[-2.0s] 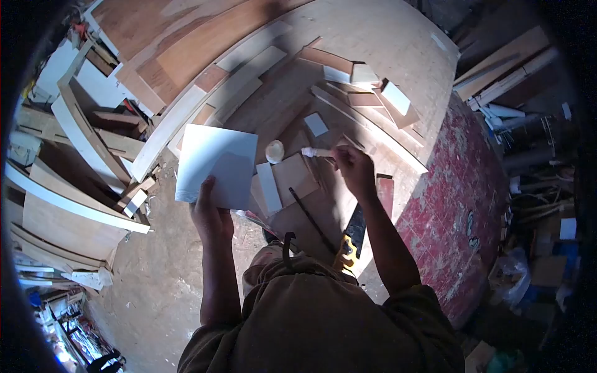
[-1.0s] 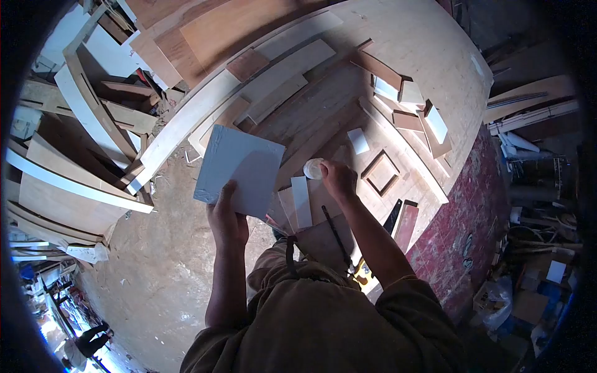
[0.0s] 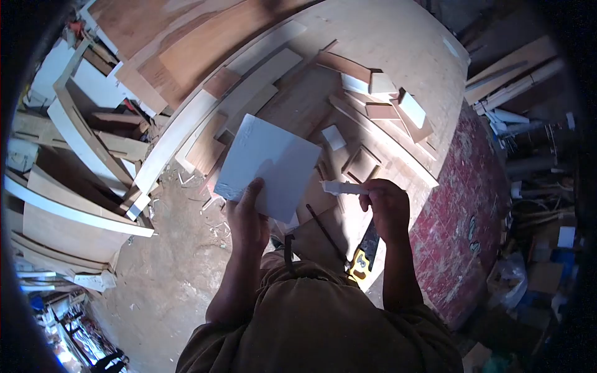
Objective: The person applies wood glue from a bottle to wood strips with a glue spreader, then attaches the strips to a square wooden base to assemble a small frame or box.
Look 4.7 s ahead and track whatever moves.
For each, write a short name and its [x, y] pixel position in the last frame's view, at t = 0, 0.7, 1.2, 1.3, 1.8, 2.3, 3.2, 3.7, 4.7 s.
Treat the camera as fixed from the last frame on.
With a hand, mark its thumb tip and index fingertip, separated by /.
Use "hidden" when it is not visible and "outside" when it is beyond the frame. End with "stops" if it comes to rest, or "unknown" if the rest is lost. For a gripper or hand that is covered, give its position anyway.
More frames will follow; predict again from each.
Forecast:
white square board: [269, 168] [377, 220] [388, 235] [385, 234] [384, 234] [385, 233] [385, 239] [381, 242] [385, 250]
wooden glue spreader stick: [347, 188] [420, 251] [442, 246] [440, 253] [421, 264] [445, 239] [442, 251] [425, 259] [424, 264]
left hand: [258, 182]/[252, 171] [365, 237]/[356, 215] [378, 253]/[367, 228] [374, 251]/[364, 227] [373, 252]/[365, 227] [374, 250]/[366, 225] [373, 257]/[367, 233] [369, 261]/[363, 237] [374, 268]/[367, 243]
right hand: [369, 192]/[361, 187] [430, 256]/[432, 248] [446, 253]/[451, 245] [447, 261]/[451, 254] [431, 268]/[434, 261] [449, 249]/[454, 240] [449, 258]/[451, 252] [433, 265]/[435, 260] [435, 271]/[432, 268]

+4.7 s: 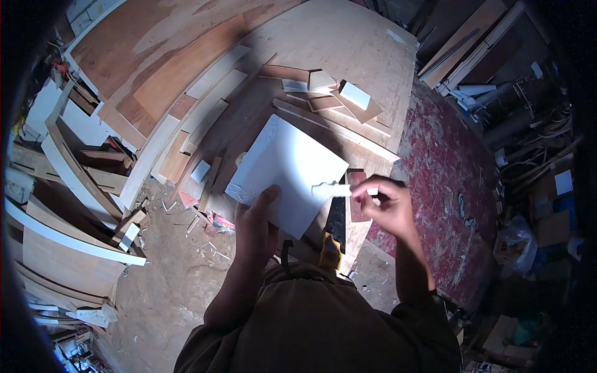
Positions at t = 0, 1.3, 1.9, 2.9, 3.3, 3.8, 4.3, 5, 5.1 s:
white square board: [286, 175] [275, 174] [181, 188] [177, 172] [179, 167] [197, 154] [278, 170] [325, 191] [326, 192]
wooden glue spreader stick: [343, 190] [349, 170] [269, 150] [243, 158] [244, 150] [277, 135] [350, 166] [398, 195] [400, 196]
left hand: [274, 190]/[271, 174] [262, 188]/[261, 173] [172, 198]/[172, 192] [169, 180]/[170, 175] [170, 175]/[172, 170] [183, 161]/[187, 154] [263, 172]/[265, 160] [315, 198]/[313, 187] [315, 199]/[313, 189]
right hand: [362, 197]/[355, 192] [367, 175]/[363, 173] [276, 153]/[279, 145] [244, 157]/[246, 154] [246, 144]/[251, 145] [300, 129]/[293, 132] [367, 166]/[364, 157] [410, 191]/[407, 185] [411, 190]/[407, 186]

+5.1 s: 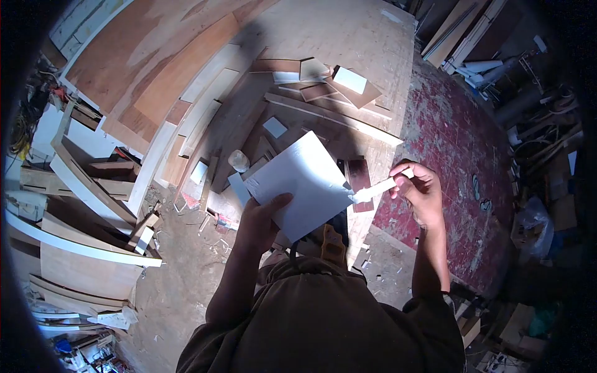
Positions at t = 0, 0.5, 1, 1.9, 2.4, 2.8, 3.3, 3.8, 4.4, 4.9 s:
white square board: [299, 186] [303, 184] [299, 181] [300, 190] [298, 192] [302, 196] [298, 198] [294, 200] [299, 178] [332, 159]
wooden glue spreader stick: [382, 186] [376, 179] [363, 155] [357, 183] [357, 159] [362, 161] [349, 189] [350, 160] [383, 165] [414, 162]
left hand: [285, 195]/[287, 185] [287, 192]/[291, 181] [283, 188]/[289, 180] [283, 196]/[287, 185] [281, 198]/[285, 186] [285, 202]/[290, 191] [280, 202]/[285, 191] [279, 206]/[283, 194] [280, 180]/[286, 165] [315, 159]/[317, 137]
right hand: [394, 179]/[390, 174] [385, 164]/[378, 165] [376, 142]/[368, 145] [363, 163]/[358, 168] [365, 145]/[359, 146] [371, 146]/[366, 145] [353, 176]/[347, 175] [356, 147]/[352, 150] [413, 147]/[402, 151] [434, 157]/[422, 158]

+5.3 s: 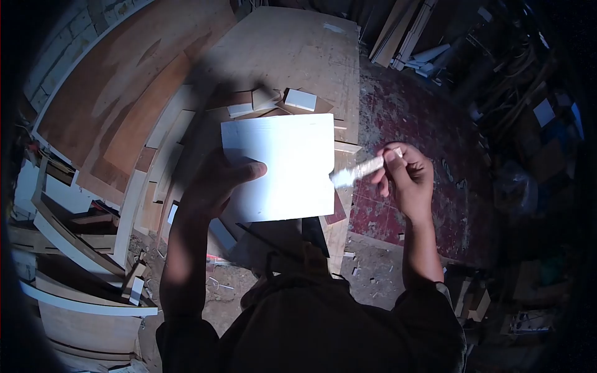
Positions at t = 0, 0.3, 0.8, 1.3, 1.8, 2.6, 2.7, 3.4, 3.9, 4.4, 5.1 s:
white square board: [281, 168] [281, 168] [284, 183] [286, 195] [286, 203] [284, 204] [285, 204] [270, 212] [266, 213] [268, 213] [266, 207]
wooden glue spreader stick: [367, 167] [361, 169] [351, 192] [360, 172] [368, 185] [353, 196] [359, 173] [353, 179] [349, 182] [344, 190] [322, 181]
left hand: [264, 167]/[262, 141] [265, 170]/[265, 144] [268, 186]/[267, 153] [268, 196]/[267, 183] [268, 204]/[270, 187] [268, 206]/[271, 186] [268, 206]/[270, 188] [258, 216]/[258, 205] [254, 218]/[254, 207] [257, 216]/[257, 208] [251, 211]/[252, 203]
right hand: [389, 151]/[379, 152] [380, 155]/[370, 157] [367, 174]/[358, 177] [379, 156]/[369, 159] [384, 162]/[375, 166] [364, 180]/[356, 183] [380, 157]/[370, 159] [366, 186]/[361, 182] [352, 204]/[348, 198] [314, 199]/[312, 193] [287, 197]/[298, 191]

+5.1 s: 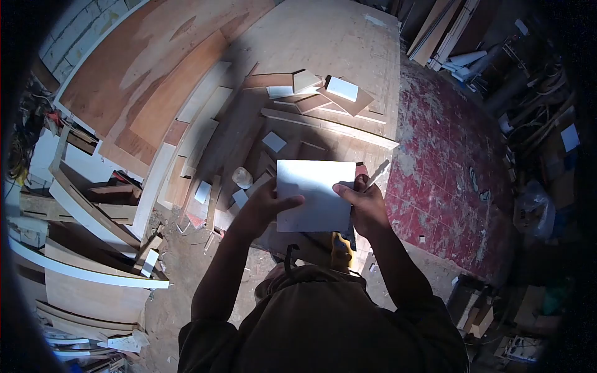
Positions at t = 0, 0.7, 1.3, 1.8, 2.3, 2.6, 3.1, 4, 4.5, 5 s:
white square board: [315, 196] [288, 197] [240, 208] [193, 221] [186, 212] [182, 209] [177, 205] [229, 176] [251, 180] [256, 180]
wooden glue spreader stick: [375, 175] [345, 181] [287, 184] [264, 169] [238, 170] [243, 175] [244, 171] [287, 169] [320, 174] [327, 183]
left hand: [302, 198]/[300, 190] [272, 218]/[275, 208] [235, 224]/[238, 215] [187, 233]/[191, 226] [179, 226]/[185, 220] [175, 222]/[181, 216] [170, 218]/[174, 212] [214, 194]/[216, 184] [235, 199]/[235, 186] [239, 199]/[239, 187]
right hand: [338, 187]/[348, 182] [309, 191]/[314, 186] [251, 198]/[257, 191] [265, 175]/[274, 175] [240, 168]/[243, 166] [243, 176]/[246, 171] [246, 165]/[251, 165] [307, 173]/[298, 163] [335, 181]/[329, 171] [342, 188]/[336, 178]

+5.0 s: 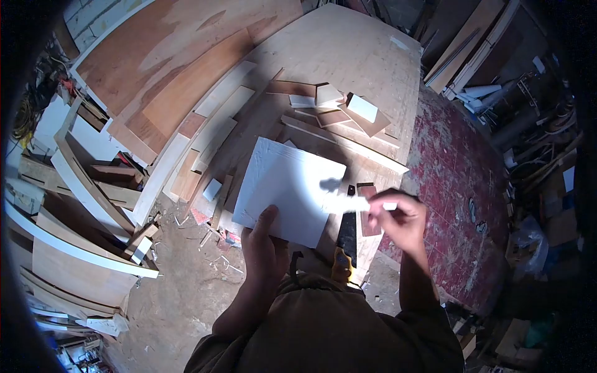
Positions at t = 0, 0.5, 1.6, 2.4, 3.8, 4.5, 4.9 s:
white square board: [289, 191] [289, 191] [285, 190] [285, 194] [287, 196] [263, 195] [244, 186]
wooden glue spreader stick: [359, 204] [345, 210] [348, 200] [351, 218] [360, 189] [334, 180] [311, 173]
left hand: [272, 208]/[269, 195] [273, 207]/[270, 195] [269, 206]/[265, 193] [267, 210]/[262, 196] [270, 213]/[265, 199] [248, 211]/[247, 200] [229, 202]/[231, 194]
right hand: [372, 211]/[367, 201] [359, 217]/[354, 207] [361, 207]/[357, 198] [360, 225]/[355, 213] [374, 194]/[372, 186] [347, 188]/[343, 178] [321, 177]/[316, 170]

